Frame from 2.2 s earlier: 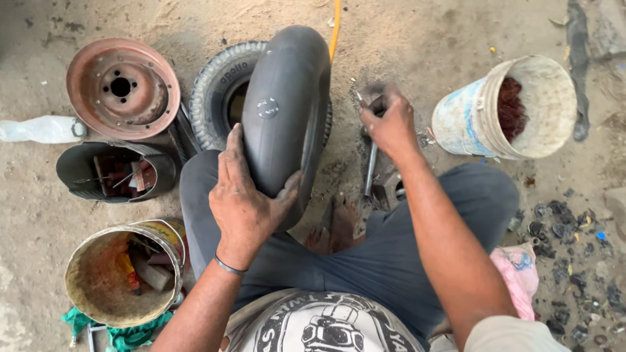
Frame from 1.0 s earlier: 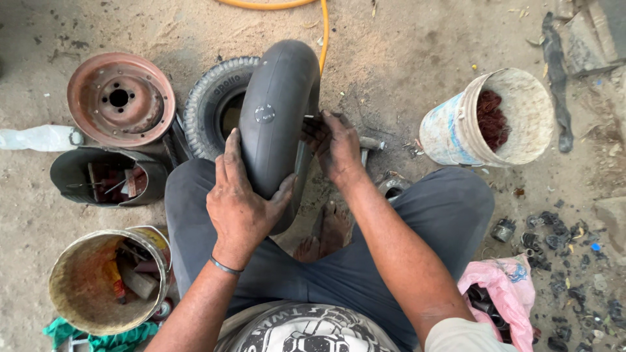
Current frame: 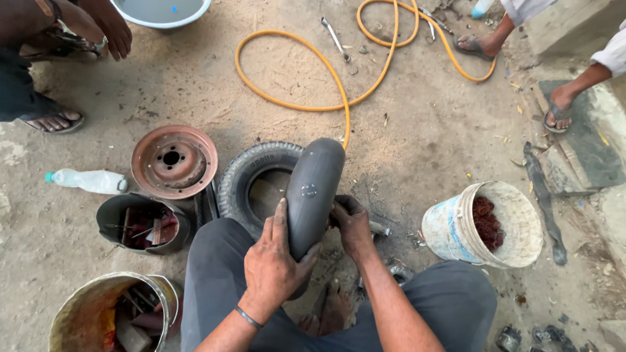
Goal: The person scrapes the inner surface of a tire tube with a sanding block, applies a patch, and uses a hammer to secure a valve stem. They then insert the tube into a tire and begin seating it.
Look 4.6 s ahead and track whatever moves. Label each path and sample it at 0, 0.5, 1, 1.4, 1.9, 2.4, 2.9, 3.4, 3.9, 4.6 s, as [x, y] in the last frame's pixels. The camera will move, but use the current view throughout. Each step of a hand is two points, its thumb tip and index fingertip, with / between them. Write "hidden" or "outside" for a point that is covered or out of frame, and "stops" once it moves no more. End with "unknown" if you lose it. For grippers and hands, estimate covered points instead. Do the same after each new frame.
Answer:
black rubber inner tube: [315, 198] [318, 198] [320, 199] [321, 199] [322, 200] [321, 202] [323, 201] [323, 202] [323, 205] [344, 218]
left hand: [317, 250]/[278, 199] [319, 250]/[282, 197] [319, 252]/[283, 199] [319, 253]/[283, 200] [321, 254]/[285, 201] [320, 258]/[284, 204] [321, 259]/[285, 204] [321, 257]/[284, 205] [321, 257]/[286, 208] [320, 316]/[298, 266]
right hand: [335, 202]/[330, 204] [346, 199]/[337, 195] [345, 198]/[339, 192] [337, 204]/[334, 198] [340, 202]/[339, 198] [342, 204]/[341, 200] [342, 204]/[342, 202] [341, 204]/[339, 203] [339, 232]/[344, 227] [362, 249]/[359, 216]

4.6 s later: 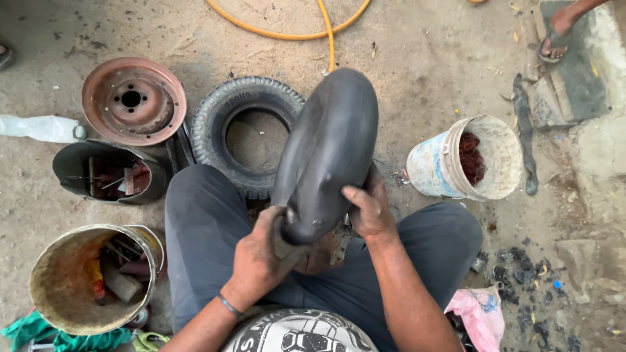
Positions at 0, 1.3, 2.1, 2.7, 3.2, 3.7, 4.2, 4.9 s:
black rubber inner tube: [328, 154] [355, 144] [264, 160] stops
small round repair patch: hidden hidden [261, 212] [313, 184] [313, 189] stops
orange air hose: [330, 32] [305, 158] [323, 113] stops
left hand: [305, 251]/[281, 205] [283, 216]/[272, 216] [207, 176]/[265, 153] [303, 183]/[306, 187] [291, 180]/[304, 189] [301, 192]/[302, 193] [303, 195]/[302, 195] [305, 197]/[302, 189]
right hand: [346, 186]/[344, 152] [406, 154]/[398, 144] [293, 210]/[296, 200] [317, 191]/[320, 176] [312, 195]/[316, 186] stops

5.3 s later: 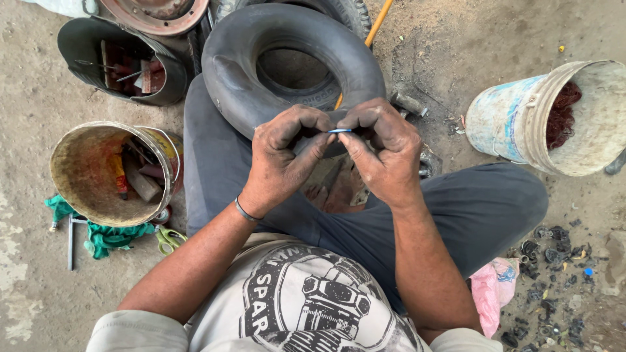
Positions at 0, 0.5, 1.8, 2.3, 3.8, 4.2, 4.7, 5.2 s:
small round repair patch: [339, 130] [335, 124] [342, 131] [334, 121] [333, 128] [342, 104] [323, 108] [289, 97]
blue patch backing film: hidden hidden hidden hidden [307, 123] [225, 130] hidden hidden
left hand: [331, 138]/[326, 129] [330, 129]/[322, 116] [335, 136]/[332, 132] [326, 121]/[324, 120] [293, 126]/[289, 122] [188, 117]/[172, 129] [249, 113]/[232, 95] [250, 125]/[246, 69]
right hand: [341, 133]/[346, 128] [341, 130]/[345, 128] [348, 133]/[358, 130] [384, 119]/[382, 111] [345, 128]/[346, 126] [354, 107]/[354, 105] [333, 111]/[334, 108] [299, 100]/[298, 98]

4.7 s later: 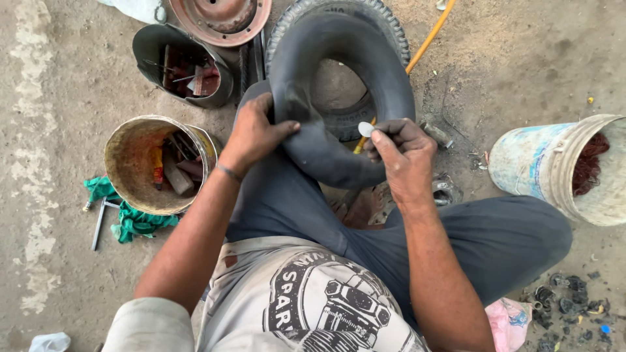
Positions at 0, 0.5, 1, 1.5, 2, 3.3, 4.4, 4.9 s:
black rubber inner tube: [340, 98] [346, 101] [348, 90] [349, 97] [352, 97] [353, 113] stops
small round repair patch: [367, 129] [336, 116] [338, 115] [318, 123] [314, 124] [308, 108] hidden hidden
left hand: [295, 126]/[281, 107] [296, 137]/[301, 87] [291, 145]/[298, 91] [296, 145]/[306, 93] [311, 127]/[311, 97] [315, 106]/[306, 93] [320, 104]/[314, 94] [320, 105]/[315, 94]
right hand: [376, 133]/[376, 130] [344, 119]/[344, 118] [346, 115]/[344, 111] [321, 120]/[328, 99] [317, 121]/[324, 100] [328, 117]/[330, 117] [430, 152]/[457, 119] [443, 140]/[460, 111]

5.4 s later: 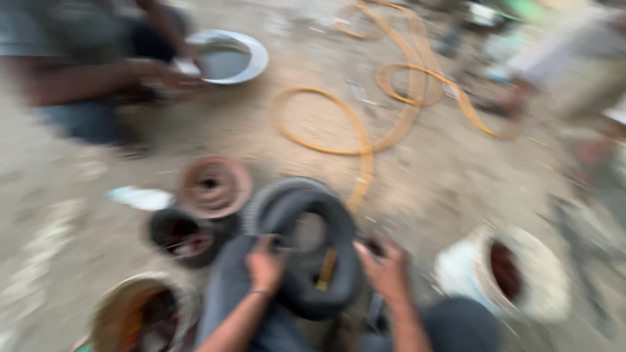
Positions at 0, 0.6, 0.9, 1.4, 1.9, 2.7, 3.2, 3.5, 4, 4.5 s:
black rubber inner tube: [308, 252] [269, 174] [269, 190] [265, 195] [271, 202] [264, 198] stops
small round repair patch: hidden [248, 194] [280, 227] stops
orange air hose: [367, 150] [367, 150] [352, 209] [378, 218] [338, 210] [244, 192] stops
left hand: [292, 248]/[281, 237] [255, 198]/[250, 190] [306, 252]/[301, 239] [298, 248]/[295, 241] [274, 230]/[272, 225] [155, 305]/[148, 303] [162, 308]/[154, 304] [158, 308]/[155, 306] [160, 282]/[161, 284] [151, 286]/[151, 287]
right hand: [360, 246]/[365, 241] [373, 249]/[379, 250] [326, 272]/[337, 268] [348, 265]/[366, 259] [320, 285]/[324, 275] [317, 283]/[320, 276] [312, 294]/[316, 287] [312, 292]/[315, 286] [312, 291]/[317, 284] [316, 279]/[327, 267]

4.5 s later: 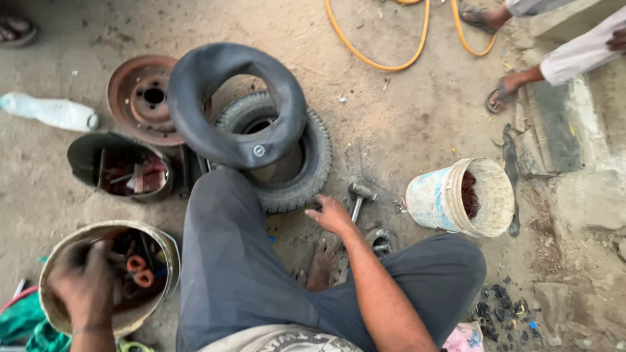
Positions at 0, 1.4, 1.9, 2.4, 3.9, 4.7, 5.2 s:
black rubber inner tube: [237, 105] [250, 113] [274, 122] [281, 124] stops
small round repair patch: [258, 151] hidden [300, 173] hidden [313, 167] stops
reddish-brown hand file: hidden [338, 187] [326, 183] [313, 178] [308, 178] [352, 185] [345, 174]
short red hose with gauge: [22, 295] [22, 295] [22, 295] [26, 291] outside [562, 106] [521, 43]
left hand: [107, 236]/[107, 237] [282, 151]/[273, 143] [269, 131]/[260, 120] [35, 280]/[25, 291] outside [610, 143]/[604, 125] [576, 87]/[568, 34]
right hand: [305, 210]/[314, 197] [336, 203]/[334, 205] [331, 204]/[331, 201] [316, 196]/[321, 200] [314, 195]/[319, 194] [347, 186]/[349, 185] [345, 186]/[347, 186]

